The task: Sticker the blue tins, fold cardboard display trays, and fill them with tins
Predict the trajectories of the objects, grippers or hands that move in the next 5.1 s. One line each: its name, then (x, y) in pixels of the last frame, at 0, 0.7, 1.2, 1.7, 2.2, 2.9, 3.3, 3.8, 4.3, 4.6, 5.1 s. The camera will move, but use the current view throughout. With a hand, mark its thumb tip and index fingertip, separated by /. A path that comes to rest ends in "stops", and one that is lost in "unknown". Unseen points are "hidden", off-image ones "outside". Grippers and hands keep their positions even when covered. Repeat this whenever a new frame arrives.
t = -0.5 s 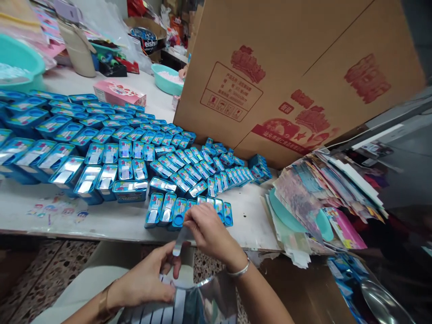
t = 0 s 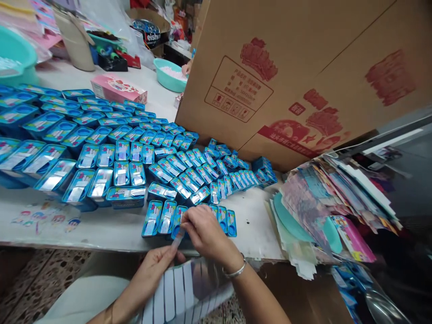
holographic sticker sheet: (184, 292) (181, 287) outside outside (192, 322) (193, 287) (194, 285) (189, 313) outside outside (216, 300)
holographic sticker strip: (178, 238) (179, 226) stops
holographic sticker strip: hidden hidden hidden hidden (207, 266) (193, 234) (191, 228) stops
left hand: (177, 246)/(182, 263) (184, 240)/(184, 252) (192, 278)/(182, 297) (192, 284)/(189, 292) (191, 301)/(196, 260) (198, 244)/(194, 264) (195, 239)/(197, 249) (202, 270)/(197, 285) (207, 298)/(215, 295) (205, 286)/(208, 275) (215, 249)/(213, 259)
right hand: (183, 224)/(185, 228) (181, 210)/(175, 207) (199, 284)/(194, 278) (205, 292)/(199, 292) (212, 253)/(212, 262) (197, 222)/(195, 223) (192, 220)/(192, 217) (203, 224)/(198, 217) (222, 299)/(213, 288) (232, 288)/(226, 292) (213, 221)/(213, 224)

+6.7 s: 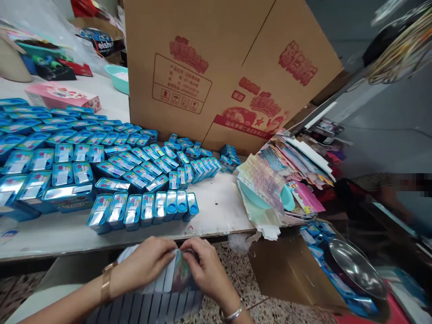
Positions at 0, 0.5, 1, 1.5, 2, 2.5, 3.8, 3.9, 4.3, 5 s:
holographic sticker sheet: (154, 286) (155, 280) (170, 276) (176, 254) (177, 250) (168, 265) (189, 272) (194, 267) (194, 247) (195, 246)
holographic sticker strip: hidden hidden (181, 240) (173, 215) (171, 205) stops
holographic sticker strip: hidden hidden hidden hidden hidden hidden (194, 227) (190, 223) (184, 213) (182, 205)
left hand: (177, 255)/(181, 256) (179, 243)/(175, 256) (173, 252)/(182, 232) (175, 216)/(177, 239) (174, 214)/(173, 234) (179, 235)/(179, 228) (188, 251)/(191, 232) (194, 252)/(194, 240) (188, 213)/(188, 234) (187, 210)/(194, 227)
right hand: (185, 256)/(180, 253) (185, 247)/(181, 250) (192, 224)/(190, 229) (175, 201)/(175, 202) (170, 197)/(170, 193) (185, 224)/(181, 220) (197, 212)/(198, 217) (192, 207)/(194, 211) (185, 199)/(184, 201) (181, 196)/(179, 195)

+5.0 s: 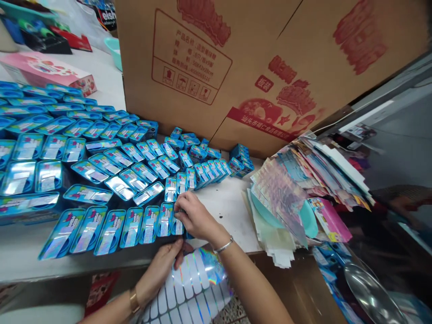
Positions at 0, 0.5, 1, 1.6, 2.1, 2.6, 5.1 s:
holographic sticker sheet: (189, 290) (183, 306) outside outside outside (193, 307) (176, 285)
holographic sticker strip: hidden hidden hidden hidden (218, 323) (197, 243) (192, 229)
left hand: (184, 234)/(191, 255) (181, 237)/(176, 267) (186, 290)/(192, 260) (206, 309)/(192, 322) (189, 292)/(200, 275) (198, 250)/(202, 266) (172, 284)/(162, 295)
right hand: (177, 214)/(175, 214) (179, 211)/(174, 211) (201, 289)/(197, 281) (213, 317)/(203, 315) (225, 281)/(224, 292) (199, 228)/(198, 232) (217, 212)/(230, 206)

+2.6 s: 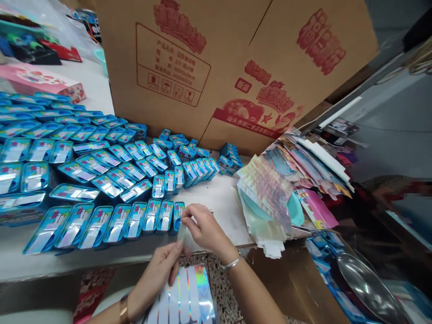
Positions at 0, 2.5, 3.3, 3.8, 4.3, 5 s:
holographic sticker sheet: (181, 297) (162, 273) outside outside outside outside
holographic sticker strip: (182, 233) (179, 222) stops
pair of blue tins: hidden (208, 209) (198, 220) stops
left hand: (184, 240)/(190, 256) (152, 265)/(146, 280) outside outside (167, 308)/outside (210, 322)/(209, 270)
right hand: (183, 219)/(182, 222) (205, 207)/(218, 201) outside outside (179, 313)/(172, 317) (208, 241)/(212, 246)

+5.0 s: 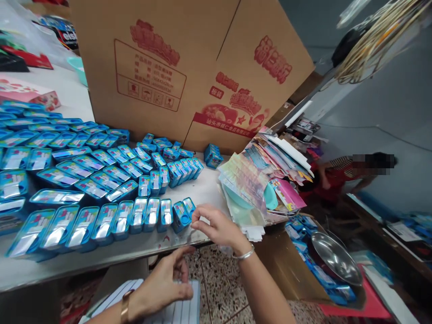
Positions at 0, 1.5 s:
holographic sticker sheet: (159, 304) (197, 258)
left hand: (197, 292)/(196, 255) (190, 227)/(186, 244)
right hand: (190, 223)/(195, 227) (181, 210)/(183, 209)

